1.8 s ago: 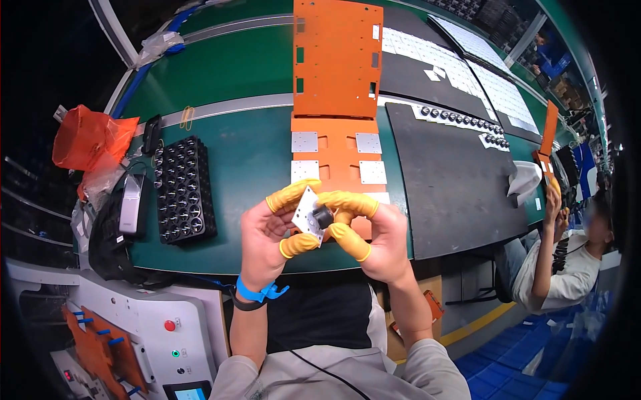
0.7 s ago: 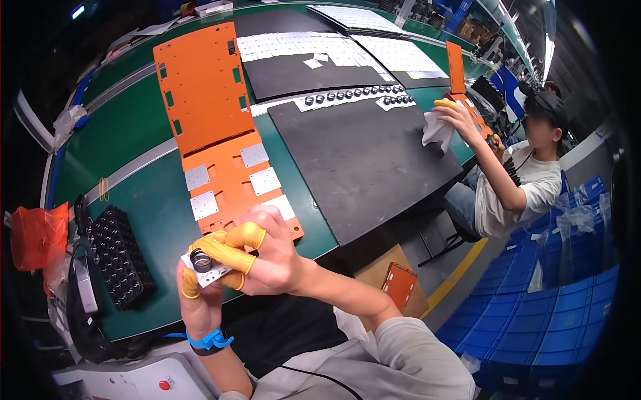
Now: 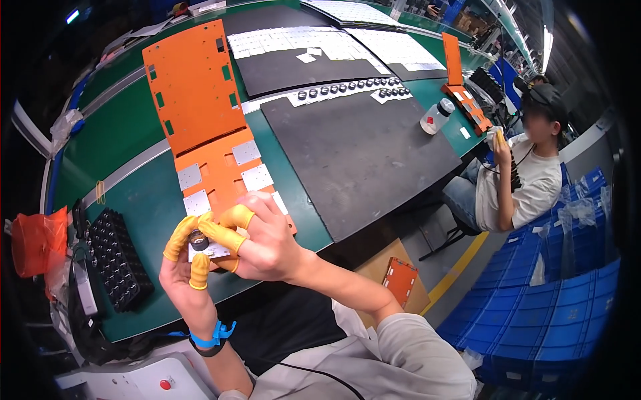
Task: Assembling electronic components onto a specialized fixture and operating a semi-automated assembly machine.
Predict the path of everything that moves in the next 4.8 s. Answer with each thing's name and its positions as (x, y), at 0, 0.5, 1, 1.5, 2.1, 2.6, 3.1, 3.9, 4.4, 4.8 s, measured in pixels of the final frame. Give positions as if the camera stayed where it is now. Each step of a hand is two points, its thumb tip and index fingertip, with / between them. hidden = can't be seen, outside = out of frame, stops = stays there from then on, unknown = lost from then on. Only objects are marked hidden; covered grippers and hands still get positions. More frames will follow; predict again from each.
white square circuit board: (208, 251) (220, 244) (209, 237) (215, 233) (223, 229) hidden hidden hidden hidden hidden
orange hinged fixture: (213, 148) (213, 148) (213, 148) (213, 148) (236, 144) (240, 188) (241, 183) hidden hidden hidden
left hand: (204, 254)/(188, 218) (210, 245)/(202, 231) (198, 240)/(193, 244) (205, 235)/(199, 241) (213, 233)/(208, 238) (191, 235)/(208, 252) (227, 240)/(218, 258) outside unknown
right hand: (214, 256)/(203, 224) (228, 245)/(224, 228) (247, 226)/(238, 209) (243, 203)/(235, 189) (225, 62)/(238, 55) (282, 214)/(261, 188) (312, 164)/(292, 158) (128, 315)/(87, 281) unknown

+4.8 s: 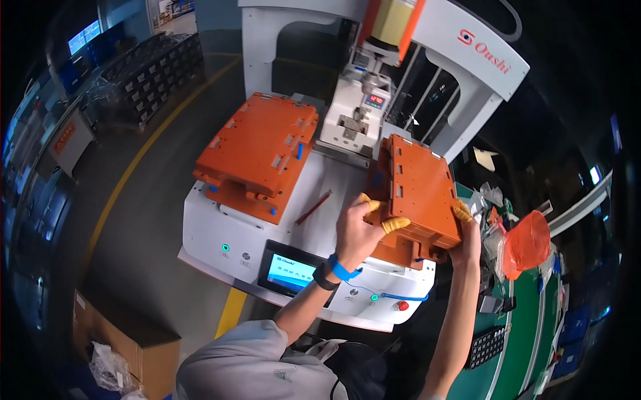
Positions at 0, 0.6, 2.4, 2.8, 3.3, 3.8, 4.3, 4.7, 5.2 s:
orange hinged fixture: (258, 143) (258, 143) (255, 128) (257, 106) (300, 107) (432, 292) outside outside outside
left hand: (400, 221)/(386, 208) (383, 225)/(356, 192) (219, 128)/(221, 131) (220, 77)/(224, 74) (211, 137)/(218, 117) (326, 276)/(359, 261) outside/(451, 399) outside outside/(457, 398)
right hand: (459, 209)/(455, 197) (378, 293)/(393, 272) (405, 350)/(420, 344) (405, 382)/(416, 381) outside outside outside outside outside

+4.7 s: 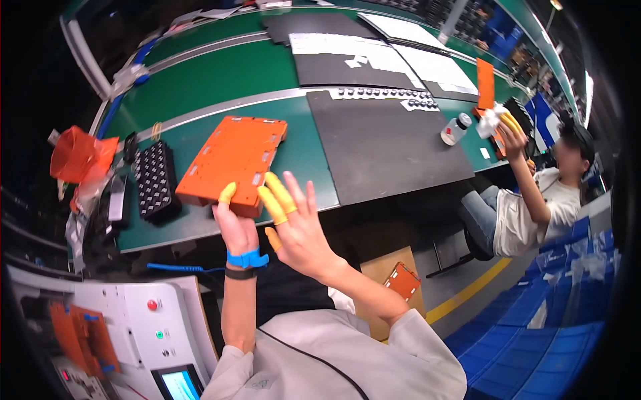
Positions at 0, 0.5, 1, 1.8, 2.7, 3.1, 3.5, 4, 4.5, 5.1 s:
orange hinged fixture: (235, 162) (249, 153) (257, 150) (246, 155) stops
small bottle with white cloth: (456, 130) (456, 130) (456, 130) (439, 108) (178, 102) (157, 117) stops
left hand: (229, 185)/(226, 172) (228, 199)/(217, 183) (249, 207)/(225, 191) (256, 205)/(230, 195) (267, 197)/(242, 186) (199, 247)/(189, 227) (55, 322)/(54, 325) (58, 314)/(57, 314) (58, 314)/(57, 316) unknown
right hand: (274, 228)/(265, 190) (288, 195)/(281, 166) (319, 174)/(331, 139) (433, 100)/(437, 95) (174, 112)/(178, 94) (163, 122)/(154, 104) (168, 196)/(148, 204) (193, 181)/(170, 186) (204, 179)/(179, 180) (208, 166)/(189, 167)

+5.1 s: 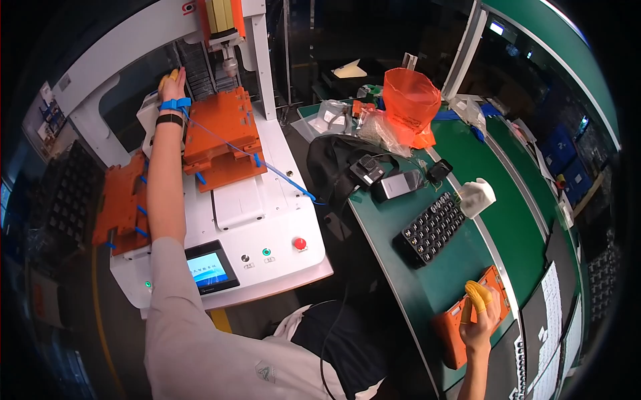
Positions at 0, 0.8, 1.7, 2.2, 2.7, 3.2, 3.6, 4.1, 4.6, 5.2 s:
orange hinged fixture: (469, 318) (469, 318) (469, 318) (469, 318) (469, 318) (469, 318) (477, 314) (483, 314) (502, 299) (489, 297)
left hand: (166, 71)/(167, 70) (239, 102)/(224, 100) (210, 130)/(211, 131) (178, 277)/(157, 278) (182, 265)/(156, 268) (404, 327)/(419, 310) (430, 329)/(436, 307) (427, 326)/(430, 307) (429, 330)/(431, 310) (422, 330)/(427, 309)
right hand: (468, 298)/(470, 288) (459, 320)/(462, 309) (460, 314)/(460, 302) (462, 309)/(458, 300) (457, 318)/(454, 309) (430, 348)/(451, 322) (438, 343)/(464, 328) (462, 338)/(479, 325) (562, 258)/(582, 272) (517, 290)/(522, 287)

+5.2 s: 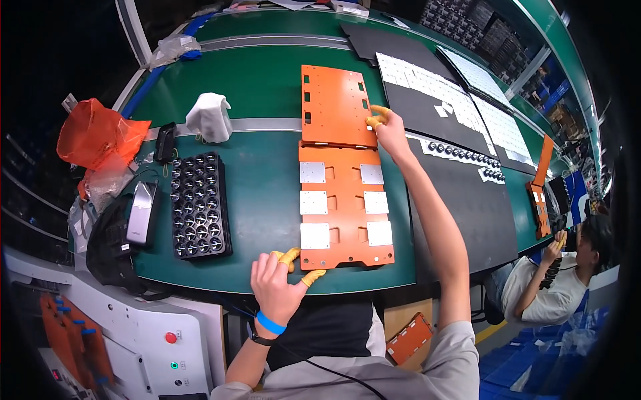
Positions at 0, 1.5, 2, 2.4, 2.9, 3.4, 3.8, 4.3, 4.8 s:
white board with black lens holder: (372, 174) (427, 191) (417, 147) stops
white board with black lens holder: (376, 202) (376, 202) (376, 202) (376, 202) (376, 202) (436, 184) (437, 186) (412, 153) (410, 144)
right hand: (368, 118)/(371, 108) (432, 194)/(438, 187) (422, 151)/(426, 143) (422, 150)/(425, 141) (381, 197)/(389, 207) (445, 189)/(444, 177) (442, 188)/(443, 174) (417, 157)/(422, 150) (413, 147)/(419, 139)

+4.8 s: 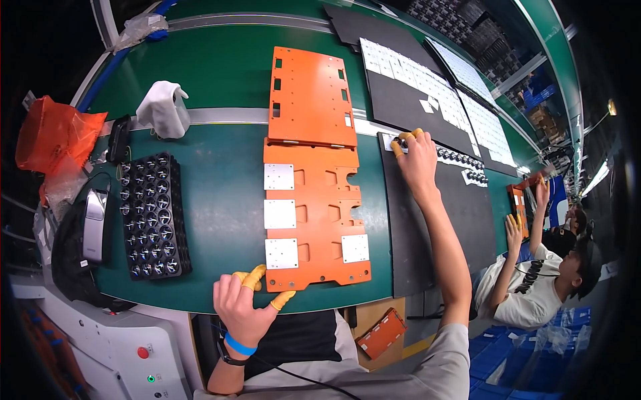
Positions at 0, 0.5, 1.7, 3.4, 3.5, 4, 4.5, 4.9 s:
orange hinged fixture: (520, 205) (520, 205) (520, 205) (498, 306) (492, 318) (488, 360) outside outside
left hand: (291, 291)/(259, 272) (290, 287)/(261, 269) (255, 251)/(244, 254) (252, 237)/(248, 235) (249, 245)/(247, 240) (378, 386)/(382, 323) outside/(137, 394) outside
right hand: (396, 144)/(403, 137) (384, 164)/(393, 167) (465, 177)/(471, 170) (490, 312)/(482, 299) (481, 318)/(479, 307) (463, 333)/(466, 306) outside/(219, 371) (127, 316)/(125, 322)

